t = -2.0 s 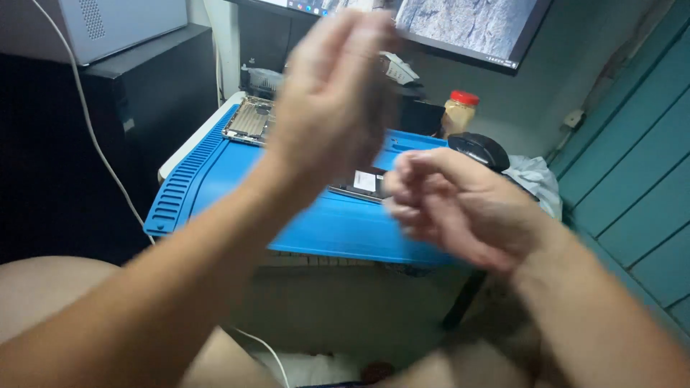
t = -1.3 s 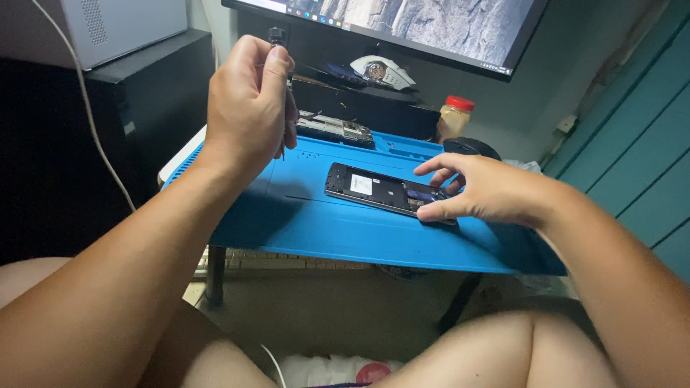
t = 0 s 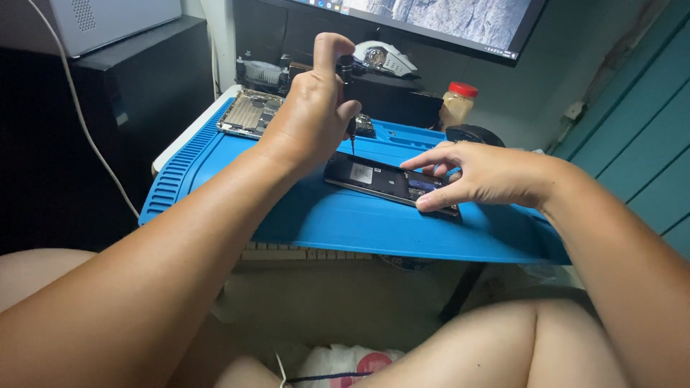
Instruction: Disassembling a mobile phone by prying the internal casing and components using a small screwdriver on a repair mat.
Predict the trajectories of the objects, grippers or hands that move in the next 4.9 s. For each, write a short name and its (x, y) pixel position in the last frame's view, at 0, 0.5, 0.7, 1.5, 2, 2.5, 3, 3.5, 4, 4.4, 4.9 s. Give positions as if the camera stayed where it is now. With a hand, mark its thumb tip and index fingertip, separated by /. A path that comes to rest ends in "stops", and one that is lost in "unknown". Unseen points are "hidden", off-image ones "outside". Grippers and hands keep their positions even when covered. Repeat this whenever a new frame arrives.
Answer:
small black screwdriver: (348, 103) (361, 102) (362, 103) (360, 104) (360, 105) (360, 105) (359, 106) (359, 105) (355, 103) (317, 89) (308, 81)
left hand: (350, 106)/(350, 55) (368, 111)/(373, 55) (367, 87)/(372, 54) (365, 90)/(367, 56) (368, 89)/(365, 54) (372, 97)/(368, 55) (369, 97)/(366, 54) (368, 98)/(364, 55) (361, 107)/(353, 40) (329, 85)/(310, 67) (320, 67)/(303, 53)

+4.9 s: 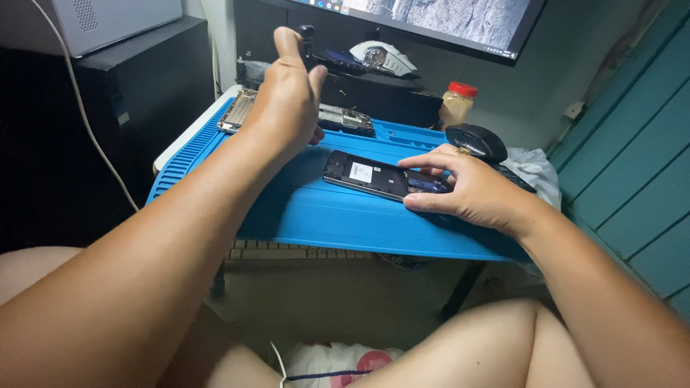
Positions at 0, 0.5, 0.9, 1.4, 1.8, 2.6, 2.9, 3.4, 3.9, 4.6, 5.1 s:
small black screwdriver: (309, 81) (312, 75) (314, 88) (309, 88) (306, 87) (284, 72) (286, 75) (298, 83) (323, 101) (324, 104) (331, 104)
black phone with back cover removed: (389, 181) (392, 180) (395, 177) (428, 136) (428, 113) (412, 174) (403, 180) (398, 188) (393, 185) stops
left hand: (321, 66)/(304, 53) (322, 57)/(313, 52) (328, 73)/(321, 64) (325, 74)/(315, 65) (322, 72)/(315, 66) (293, 44)/(284, 62) (298, 48)/(291, 63) (308, 77)/(295, 54) (332, 97)/(310, 48) (334, 102)/(312, 55) (338, 101)/(324, 51)
right hand: (406, 200)/(396, 165) (406, 202)/(397, 163) (407, 201)/(402, 164) (464, 136)/(449, 94) (434, 74)/(449, 52) (397, 165)/(372, 150) (385, 173)/(360, 153) (370, 176)/(356, 162) (364, 175)/(357, 162) (374, 164)/(359, 165) (372, 164)/(360, 165)

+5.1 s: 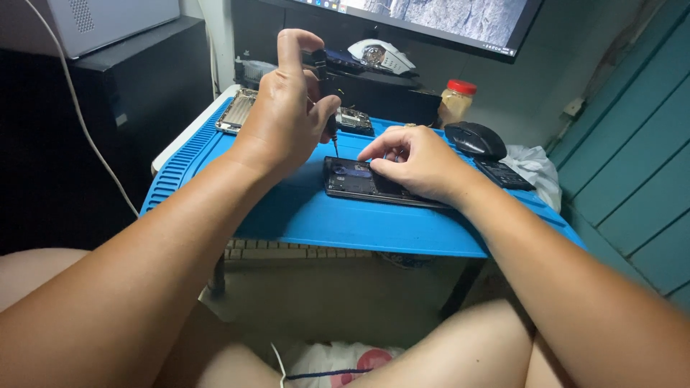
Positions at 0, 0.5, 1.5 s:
small black screwdriver: (328, 103) (331, 103) (350, 104)
left hand: (335, 100)/(320, 50) (335, 100)/(331, 49) (349, 82)/(362, 54)

